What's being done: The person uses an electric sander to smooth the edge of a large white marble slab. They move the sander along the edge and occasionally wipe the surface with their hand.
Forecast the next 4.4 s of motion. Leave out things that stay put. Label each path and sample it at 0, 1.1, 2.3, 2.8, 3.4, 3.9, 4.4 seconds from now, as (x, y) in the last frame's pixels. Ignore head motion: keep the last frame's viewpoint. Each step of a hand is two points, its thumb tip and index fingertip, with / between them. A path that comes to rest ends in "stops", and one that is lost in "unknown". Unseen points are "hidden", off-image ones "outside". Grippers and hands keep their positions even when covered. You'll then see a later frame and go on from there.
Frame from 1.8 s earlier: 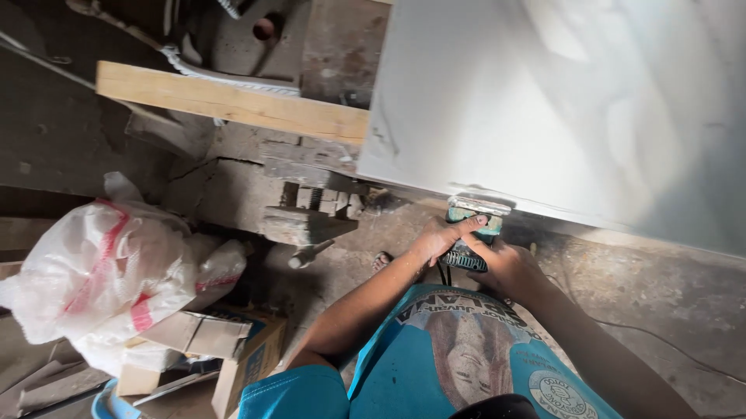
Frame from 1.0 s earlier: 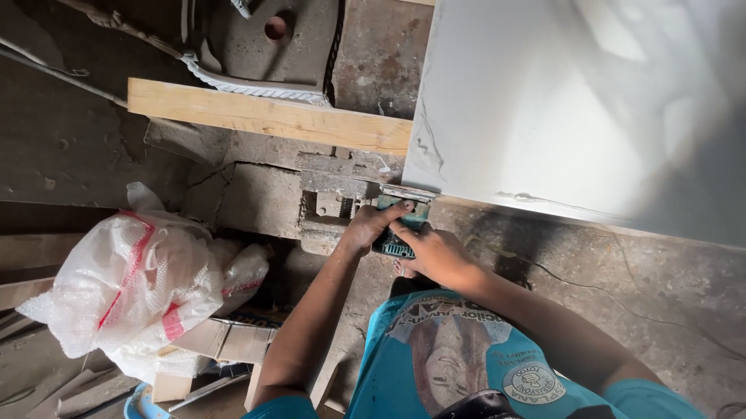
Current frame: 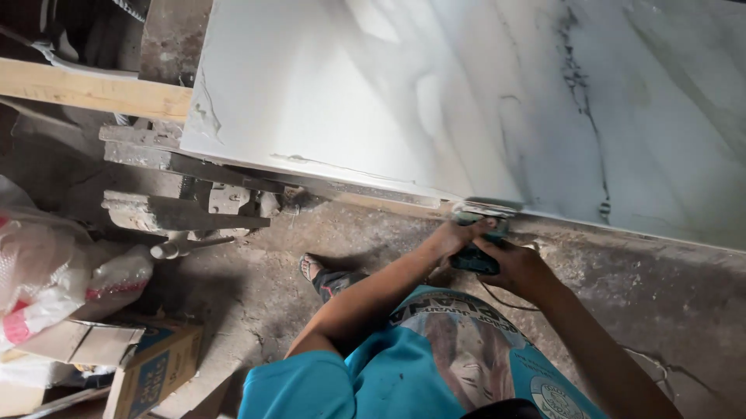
teal and black electric sander: (481, 236) (321, 208) (276, 202) (450, 232) (568, 258) (443, 233) (320, 210)
left hand: (504, 218)/(489, 230) (321, 193)/(318, 213) (268, 183)/(268, 205) (462, 219)/(440, 236) (597, 243)/(578, 243) (463, 212)/(456, 227) (313, 183)/(324, 212)
right hand: (478, 278)/(474, 238) (316, 253)/(325, 214) (282, 250)/(289, 220) (443, 266)/(438, 228) (549, 293)/(558, 257) (425, 272)/(433, 232) (323, 255)/(316, 216)

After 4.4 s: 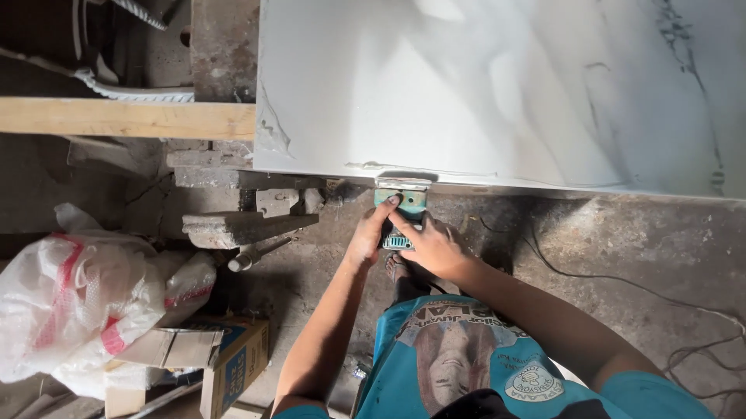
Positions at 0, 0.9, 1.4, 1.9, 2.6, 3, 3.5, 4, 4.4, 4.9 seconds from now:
teal and black electric sander: (400, 213) (731, 239) outside (636, 233) (659, 276) outside outside (659, 230) (637, 226) (705, 235)
left hand: (401, 190)/(411, 217) outside outside (699, 217)/(661, 240) (718, 256)/(665, 275) outside (670, 109)/(674, 86) (722, 118)/(737, 78) (732, 119)/(745, 77) (744, 122)/outside
right hand: (400, 255)/(389, 217) (687, 275)/(698, 234) outside (611, 273)/(612, 237) (603, 304)/(642, 277) outside outside (676, 249)/(690, 254) (648, 239)/(658, 244) (726, 246)/(733, 251)

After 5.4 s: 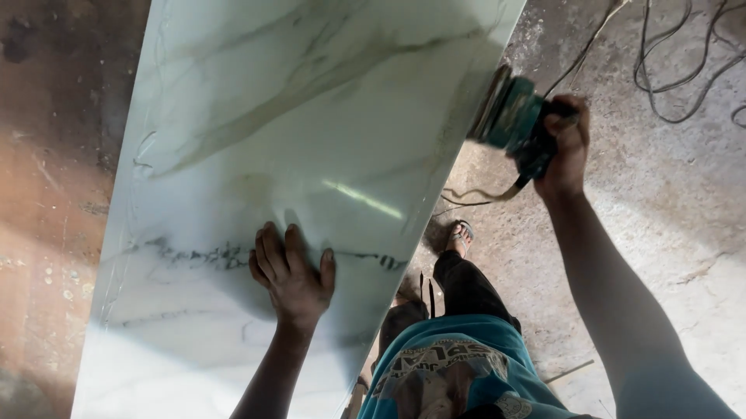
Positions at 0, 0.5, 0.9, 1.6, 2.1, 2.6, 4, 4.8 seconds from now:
teal and black electric sander: (518, 120) (490, 184) (438, 282) (392, 381) (395, 368) (457, 241) (440, 269) (547, 60)
left hand: (333, 252)/(294, 226) (333, 254)/(293, 229) (326, 249)/(288, 229) (323, 251)/(289, 230) (321, 256)/(289, 232) (329, 251)/(292, 225) (352, 219)/(309, 179) (609, 10)/(538, 77)
right hand: (541, 116)/(553, 95) (511, 180)/(526, 163) (453, 280)/(468, 262) (406, 387)/(417, 363) (411, 375)/(422, 350) (477, 235)/(491, 215) (462, 266)/(471, 243) (571, 59)/(580, 49)

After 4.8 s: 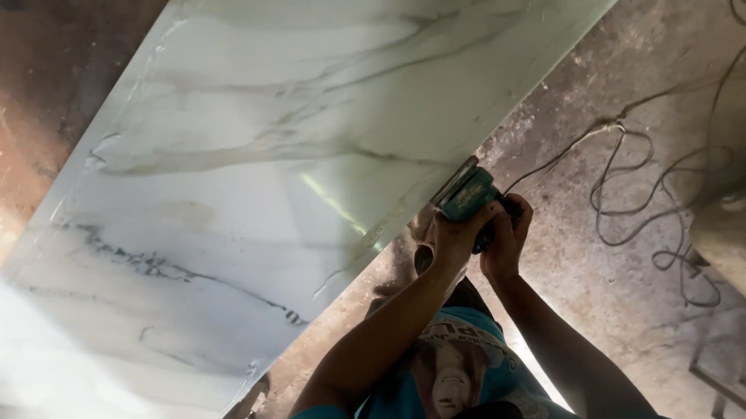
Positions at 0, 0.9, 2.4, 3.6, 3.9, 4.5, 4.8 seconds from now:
teal and black electric sander: (476, 200) (344, 342) (544, 138) (380, 307) (371, 316) (501, 183) (582, 100)
left hand: (514, 199)/(468, 208) (353, 342)/(354, 331) (574, 117)/(534, 134) (390, 305)/(382, 292) (387, 317)/(375, 300) (523, 169)/(494, 176) (605, 85)/(564, 107)
right hand: (496, 204)/(507, 197) (316, 353)/(335, 306) (525, 127)/(523, 122) (345, 319)/(369, 283) (341, 329)/(374, 274) (481, 181)/(488, 152) (576, 76)/(566, 68)

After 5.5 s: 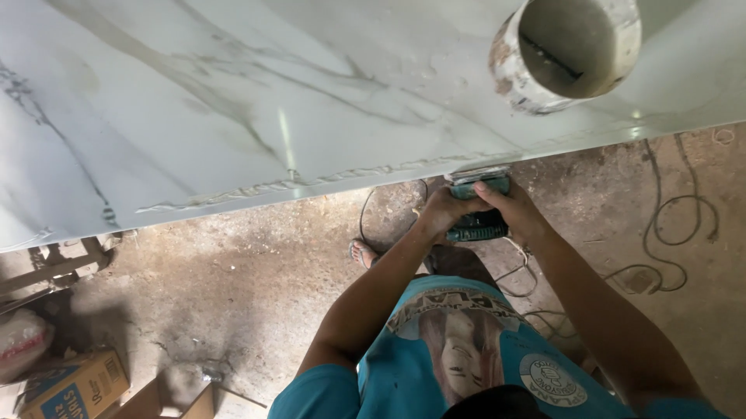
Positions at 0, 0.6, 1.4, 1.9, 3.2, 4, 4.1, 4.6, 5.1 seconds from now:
teal and black electric sander: (478, 205) (338, 226) (388, 220) (548, 193) (445, 211) (430, 212) (455, 207) (607, 180) (740, 163)
left hand: (500, 204)/(478, 204) (348, 231)/(344, 223) (405, 218)/(393, 213) (580, 193)/(539, 192) (463, 214)/(442, 210) (448, 213)/(429, 207) (471, 208)/(447, 201) (640, 177)/(588, 174) outside/(711, 162)
right hand: (468, 186)/(485, 176) (325, 208)/(357, 201) (368, 201)/(408, 191) (554, 166)/(549, 168) (421, 185)/(459, 180) (419, 191)/(449, 183) (449, 185)/(474, 178) (621, 145)/(615, 147) outside/(734, 134)

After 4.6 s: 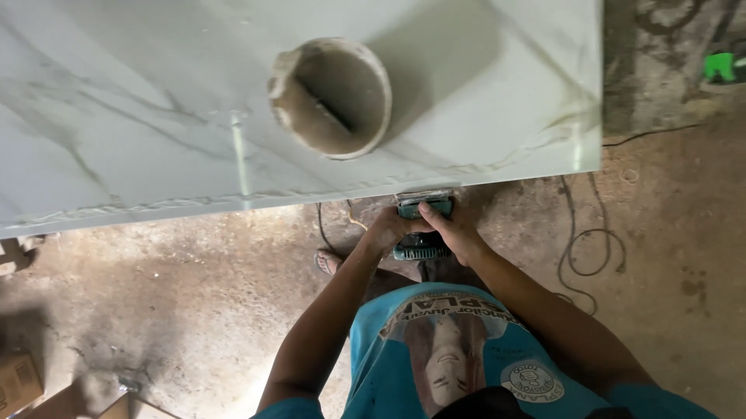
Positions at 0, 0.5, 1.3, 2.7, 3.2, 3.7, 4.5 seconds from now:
teal and black electric sander: (423, 225) (544, 217) (515, 217) (336, 237) (477, 218) (593, 209) (579, 208)
left hand: (446, 226)/(425, 215) (576, 216)/(536, 212) (536, 220)/(508, 214) (350, 236)/(343, 227) (505, 220)/(474, 212) (623, 208)/(580, 200) (602, 211)/(558, 203)
right hand: (409, 197)/(440, 193) (550, 188)/(547, 188) (516, 188)/(525, 187) (314, 215)/(359, 208) (472, 189)/(486, 189) (604, 178)/(593, 181) (590, 177)/(576, 181)

